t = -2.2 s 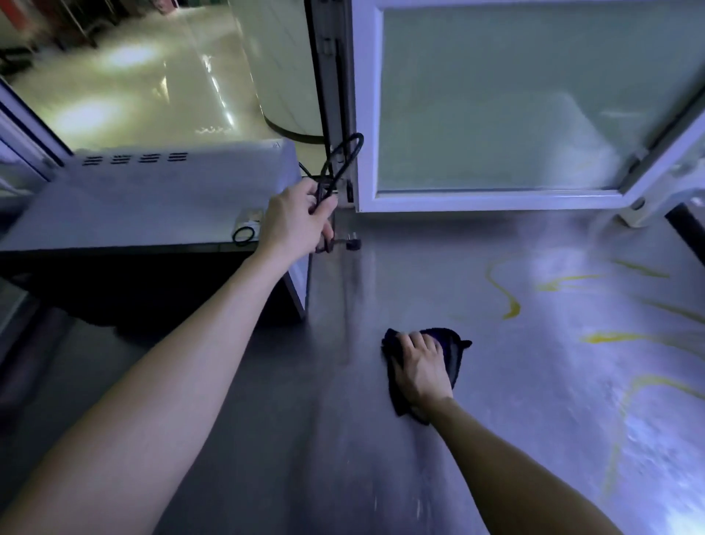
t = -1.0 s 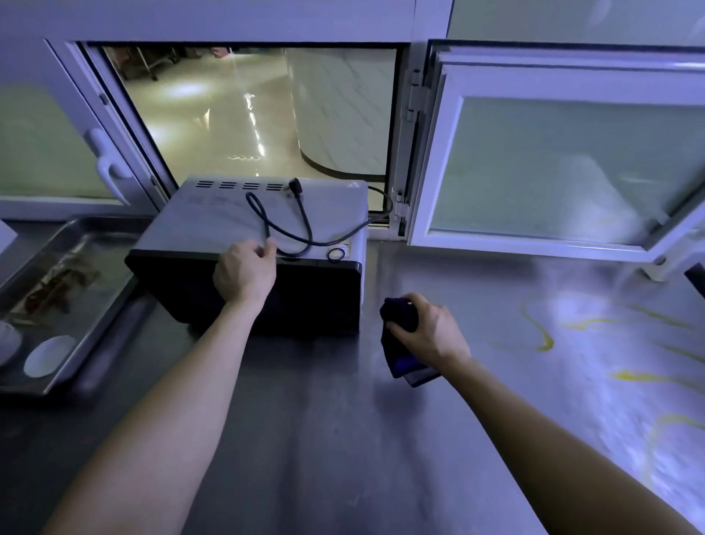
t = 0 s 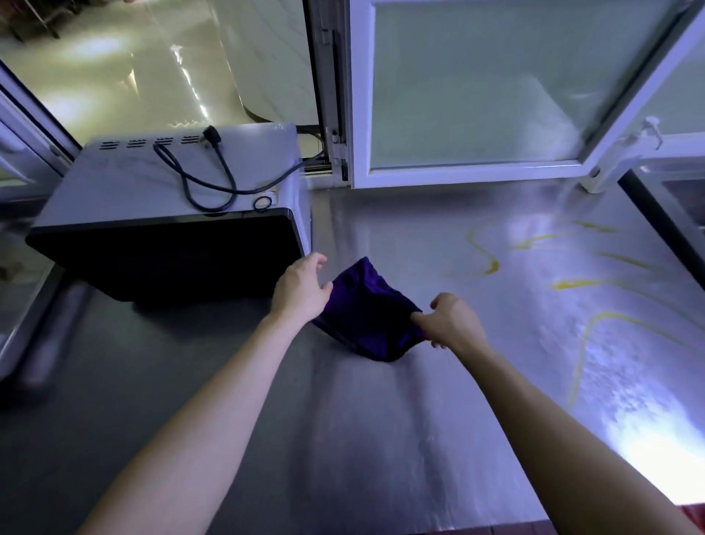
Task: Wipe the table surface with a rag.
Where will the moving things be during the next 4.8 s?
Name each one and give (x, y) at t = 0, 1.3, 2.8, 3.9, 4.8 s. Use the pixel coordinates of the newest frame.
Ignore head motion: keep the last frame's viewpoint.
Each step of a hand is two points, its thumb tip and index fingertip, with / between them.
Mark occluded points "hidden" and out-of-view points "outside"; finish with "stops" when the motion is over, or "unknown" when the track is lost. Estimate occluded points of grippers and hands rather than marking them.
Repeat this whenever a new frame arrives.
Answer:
purple and grey rag: (369, 313) (371, 246) (377, 281) (428, 355) (470, 292)
left hand: (330, 282)/(327, 263) (313, 322)/(307, 304) (314, 322)/(309, 303) (312, 327)/(308, 307) (421, 303)/(408, 287)
right hand: (422, 318)/(433, 321) (357, 247)/(367, 227) (357, 284)/(365, 256) (408, 365)/(416, 325) (481, 307)/(448, 289)

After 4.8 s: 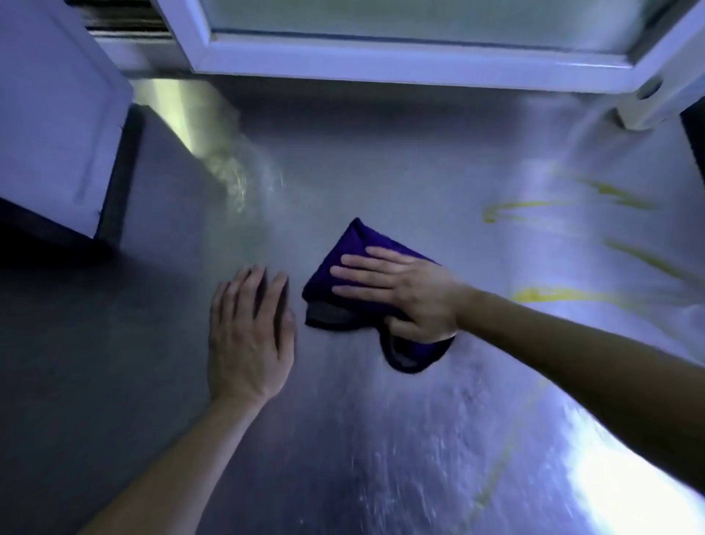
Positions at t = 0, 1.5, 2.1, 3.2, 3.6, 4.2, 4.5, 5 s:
purple and grey rag: (374, 291) (296, 197) (344, 211) (410, 346) (562, 455) (543, 517) outside (251, 390)
left hand: (283, 305)/(272, 272) (282, 305)/(256, 275) (282, 306)/(257, 279) (283, 305)/(262, 278) (287, 307)/(263, 290) outside/(175, 451) outside/(80, 425) outside/(82, 423)
right hand: (388, 318)/(339, 283) (260, 203)/(276, 156) (307, 212)/(330, 169) (383, 345)/(417, 293) (540, 448)/(572, 396) (514, 503)/(562, 461) outside/(230, 479) (217, 410)/(230, 338)

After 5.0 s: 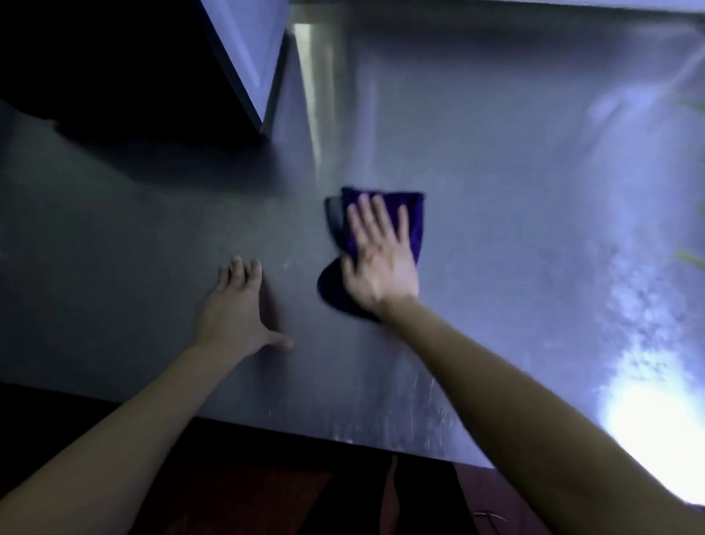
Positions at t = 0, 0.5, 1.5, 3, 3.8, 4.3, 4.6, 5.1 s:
purple and grey rag: (372, 248) (391, 111) (484, 288) (614, 398) outside (680, 342) outside outside
left hand: (304, 345)/(251, 254) (306, 344)/(253, 250) (303, 348)/(251, 256) (533, 414)/(531, 315) (630, 410)/(581, 283) (641, 408)/(596, 281) (643, 407)/(600, 281) (606, 314)/(583, 253)
right hand: (347, 258)/(360, 207) (364, 110)/(378, 75) (465, 292)/(476, 244) (578, 393)/(613, 346) (690, 390)/(702, 326) (660, 361)/(646, 304) (703, 219)/outside outside

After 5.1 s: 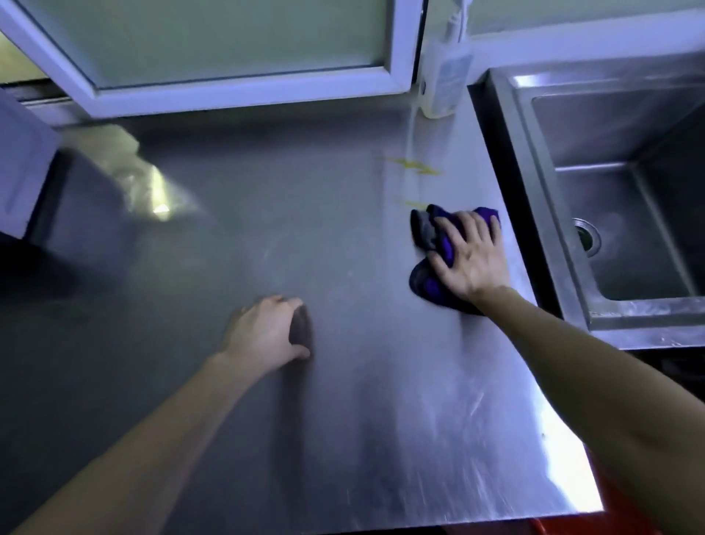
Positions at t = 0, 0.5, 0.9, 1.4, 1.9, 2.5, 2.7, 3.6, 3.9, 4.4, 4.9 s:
purple and grey rag: (454, 254) (454, 265) (328, 266) (343, 253) (428, 205) (414, 171) (329, 170) (475, 203) (469, 248) (472, 273) (470, 219)
left hand: (317, 357)/(303, 303) (299, 333)/(279, 236) (298, 334)/(278, 236) (299, 334)/(284, 239) (334, 277)/(288, 204) (335, 273)/(289, 199) (333, 273)/(289, 197) (334, 278)/(307, 201) (413, 321)/(395, 227) (412, 324)/(393, 227) (405, 328)/(390, 231)
right hand: (432, 253)/(443, 223) (435, 264)/(446, 234) (307, 278)/(312, 241) (319, 257)/(330, 223) (404, 199)/(427, 175) (391, 167)/(409, 144) (307, 169)/(315, 145) (457, 198)/(469, 172) (451, 247)/(452, 215) (451, 280)/(450, 242) (450, 220)/(454, 190)

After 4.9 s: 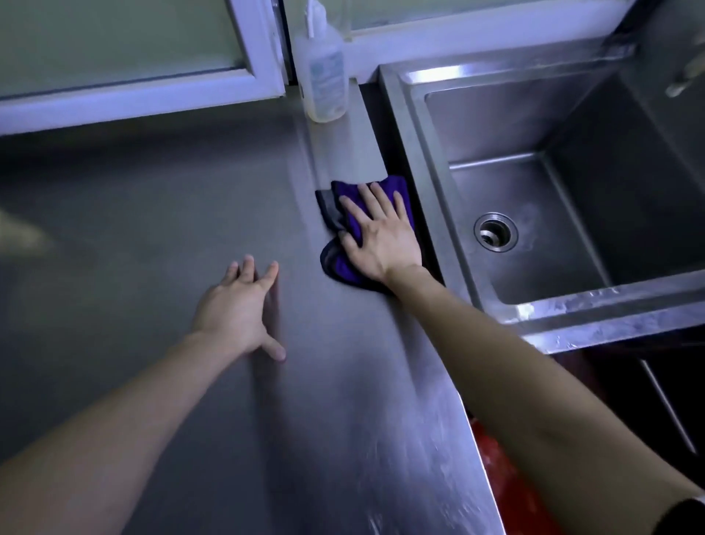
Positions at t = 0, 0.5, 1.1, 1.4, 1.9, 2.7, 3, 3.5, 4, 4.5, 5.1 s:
purple and grey rag: (366, 229) (405, 402) (419, 484) (280, 525) (299, 193) (199, 200) (242, 206) (90, 220) (124, 177) (120, 203) (73, 247)
left hand: (294, 364)/(274, 253) outside/(309, 393) (281, 527)/(276, 410) (190, 508)/(173, 381) (201, 391)/(170, 269) (199, 385)/(164, 264) (191, 383)/(165, 267) outside outside outside outside
right hand: (342, 233)/(347, 199) (381, 413)/(384, 361) (380, 487)/(397, 426) outside/(241, 494) (269, 195)/(278, 164) (164, 203)/(176, 169) (211, 208)/(222, 177) (46, 232)/(75, 195) (85, 181)/(121, 152) (92, 206)/(116, 175) (50, 257)/(59, 219)

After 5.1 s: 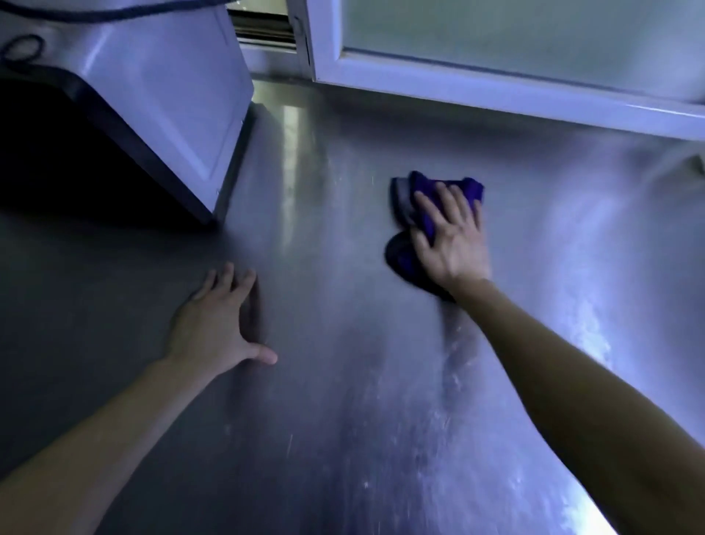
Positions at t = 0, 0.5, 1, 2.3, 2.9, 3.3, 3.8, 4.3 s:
purple and grey rag: (434, 228) (333, 249) outside outside (532, 316) (340, 374) (393, 207) (314, 360)
left hand: (290, 361)/(253, 260) (285, 362)/(257, 280) (526, 519)/(501, 396) (251, 528)/(253, 442) (262, 523)/(260, 374) (265, 526)/(260, 376) (176, 436)/(173, 356) (127, 475)/(101, 362)
right hand: (415, 232)/(425, 195) (314, 262)/(320, 221) outside outside/(345, 497) (501, 301)/(539, 279) (322, 404)/(317, 350) (360, 209)/(384, 178) (302, 375)/(302, 323)

